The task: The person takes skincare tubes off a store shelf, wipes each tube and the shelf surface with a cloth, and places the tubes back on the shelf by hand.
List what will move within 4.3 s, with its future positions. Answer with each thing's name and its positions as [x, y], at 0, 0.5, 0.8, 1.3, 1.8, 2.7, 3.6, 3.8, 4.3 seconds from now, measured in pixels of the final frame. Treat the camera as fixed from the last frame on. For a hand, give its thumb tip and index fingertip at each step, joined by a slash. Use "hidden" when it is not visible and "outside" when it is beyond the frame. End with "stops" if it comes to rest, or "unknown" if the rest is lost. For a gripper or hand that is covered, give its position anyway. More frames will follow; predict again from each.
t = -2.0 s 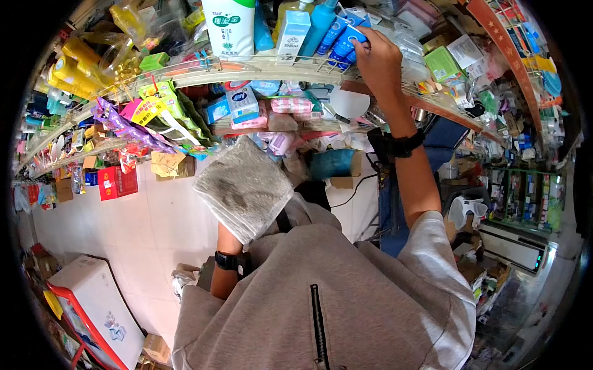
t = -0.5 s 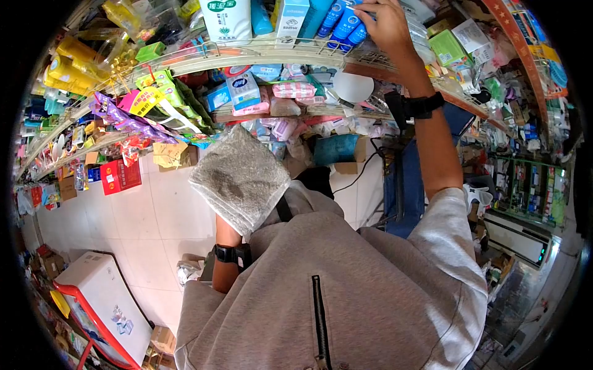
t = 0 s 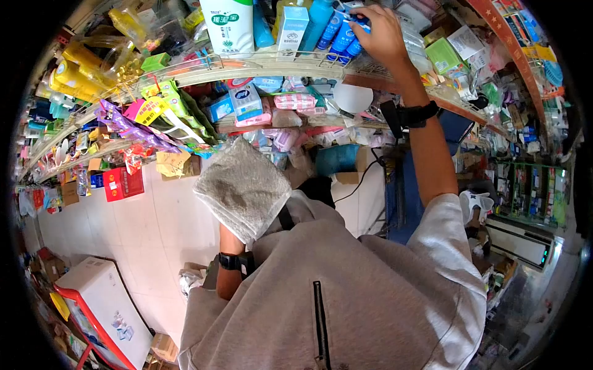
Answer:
grey folded cloth: [243, 190] [257, 175] [309, 110] [312, 99] [311, 100] [315, 97] [319, 95] stops
left hand: [247, 211]/[238, 199] [264, 148]/[266, 146] [314, 85]/[309, 57] [318, 73]/[311, 63] [317, 73]/[310, 65] [320, 72]/[314, 60] [324, 71]/[311, 68] stops
right hand: [354, 20]/[353, 13] [340, 16]/[341, 11] [340, 18]/[341, 13] [341, 13]/[341, 10] [353, 16]/[350, 13] [349, 17]/[348, 14] [356, 17]/[352, 15] [357, 16]/[354, 14] [368, 15]/[366, 14]

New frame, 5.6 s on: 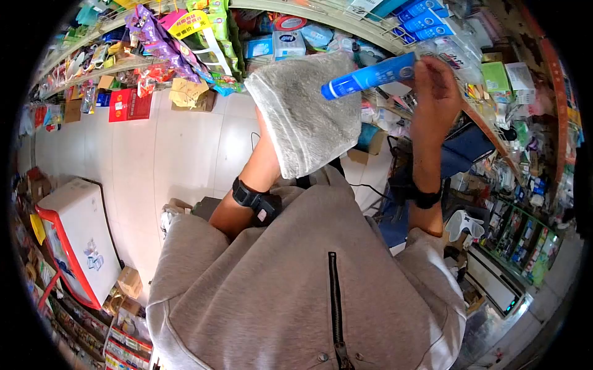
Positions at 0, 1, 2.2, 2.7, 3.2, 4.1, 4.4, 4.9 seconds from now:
grey folded cloth: [306, 113] [294, 118] [279, 109] [289, 129] [286, 115] [293, 126] [287, 126] [294, 133]
blue skincare tube: [371, 76] [351, 90] [344, 113] [324, 93] [360, 104] [281, 102] [272, 104] [282, 114]
left hand: [266, 83]/[306, 79] [268, 79]/[284, 72] [280, 85]/[277, 75] [272, 86]/[280, 80] [262, 84]/[281, 77] [238, 96]/[278, 84] [239, 99]/[279, 85] [254, 108]/[288, 97]
right hand: [418, 65]/[418, 59] [397, 84]/[403, 80] [374, 118]/[379, 122] [341, 127]/[346, 116] [347, 111]/[355, 96] [314, 133]/[327, 120] [312, 140]/[324, 121] [321, 154]/[330, 138]

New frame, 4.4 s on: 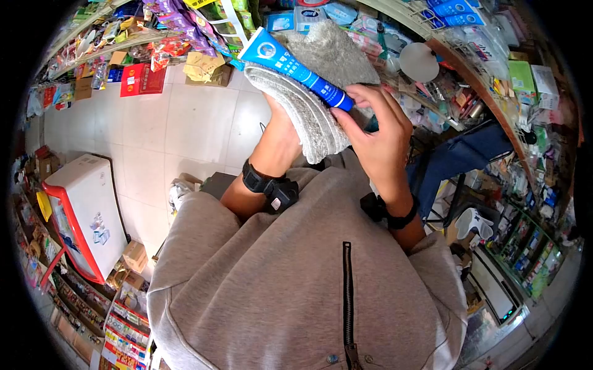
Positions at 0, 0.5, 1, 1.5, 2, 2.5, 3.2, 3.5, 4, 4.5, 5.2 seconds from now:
grey folded cloth: [309, 94] [316, 102] [315, 97] [309, 93] [302, 88] [296, 84] [274, 68] [289, 66] [295, 62] [295, 66] [283, 59]
blue skincare tube: [295, 68] [305, 80] [313, 78] [322, 111] [347, 119] [333, 121] [355, 103] [327, 82] [312, 77] [311, 50] [327, 85]
left hand: [258, 62]/[302, 52] [274, 71]/[311, 64] [273, 70]/[310, 61] unknown
right hand: [336, 111]/[352, 91] [345, 126]/[357, 110] [343, 117]/[352, 101] [344, 144]/[355, 126] [369, 157]/[386, 141] [348, 148]/[356, 136] [376, 144]/[394, 130] [360, 118]/[379, 101] [347, 101]/[345, 101] [344, 82]/[341, 79] [362, 103]/[361, 98]

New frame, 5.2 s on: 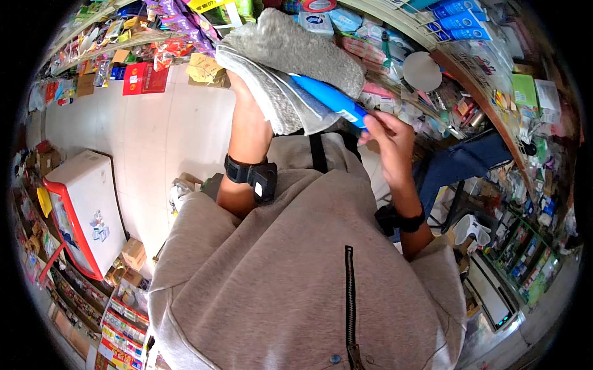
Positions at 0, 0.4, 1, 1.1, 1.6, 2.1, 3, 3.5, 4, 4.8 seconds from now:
grey folded cloth: [287, 72] [307, 95] [306, 102] [303, 98] [295, 90] [300, 96] [306, 100] [288, 109] [282, 113] [279, 115]
blue skincare tube: [331, 100] [318, 63] [312, 83] [316, 85] [373, 94] [370, 90] [370, 96] [465, 37] [450, 9] [449, 3]
left hand: [224, 43]/[256, 28] [260, 60]/[296, 50] [273, 65]/[300, 57] [279, 66]/[309, 57] [273, 64]/[291, 56] [270, 68]/[304, 52] [268, 64]/[297, 56] [243, 80]/[280, 71] [241, 80]/[276, 71] [240, 85]/[275, 78]
right hand: [364, 119]/[364, 113] [338, 113]/[358, 102] [352, 126]/[365, 109] [359, 119]/[379, 97] [404, 92]/[417, 83] [369, 97]/[364, 91] [396, 96]/[390, 80] [499, 43]/[504, 34] [467, 11]/[472, 3] [469, 7]/[469, 8]

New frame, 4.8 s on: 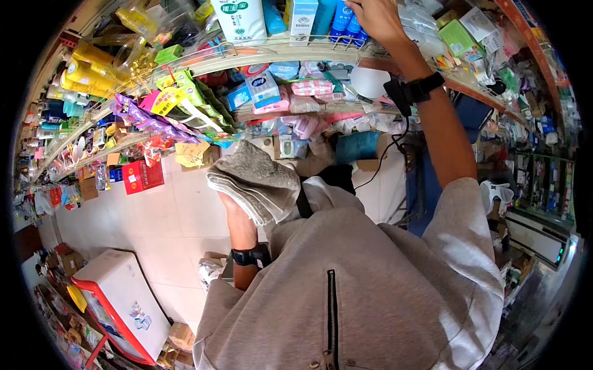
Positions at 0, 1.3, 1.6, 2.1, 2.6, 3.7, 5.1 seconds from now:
grey folded cloth: [254, 181] [290, 210] [319, 203] [355, 165] [303, 156] [368, 90] [372, 86]
blue skincare tube: [347, 7] [363, 12] stops
blue skincare tube: hidden hidden hidden hidden outside [373, 1] [372, 5]
left hand: [214, 169]/[239, 153] [258, 170]/[278, 158] [285, 182]/[300, 165] [305, 174]/[316, 156] [280, 170]/[287, 155] [366, 77]/[358, 44] [370, 73]/[359, 43]
right hand: [352, 4]/[353, 5] [286, 139]/[284, 137] [310, 129]/[305, 127] [366, 132]/[358, 111] [374, 73]/[375, 60] [371, 7]/outside outside

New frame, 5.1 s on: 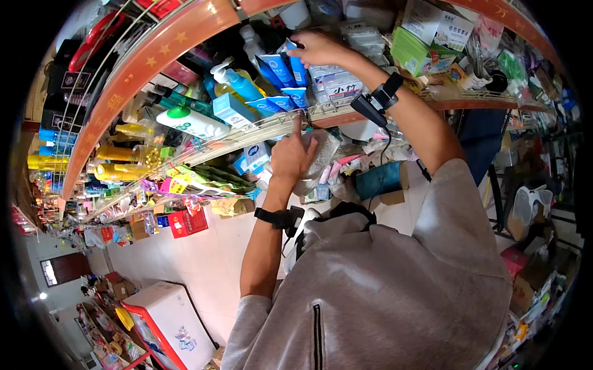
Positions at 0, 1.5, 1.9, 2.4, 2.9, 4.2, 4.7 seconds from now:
blue skincare tube: [296, 65] [313, 93] [314, 98] [320, 103] [320, 108] [305, 72] [305, 72]
right hand: [285, 53]/[289, 46] [319, 102]/[317, 90] [326, 118]/[325, 106] [324, 114]/[328, 104] [325, 122]/[332, 111] [303, 65]/[287, 53] [307, 60]/[284, 60]

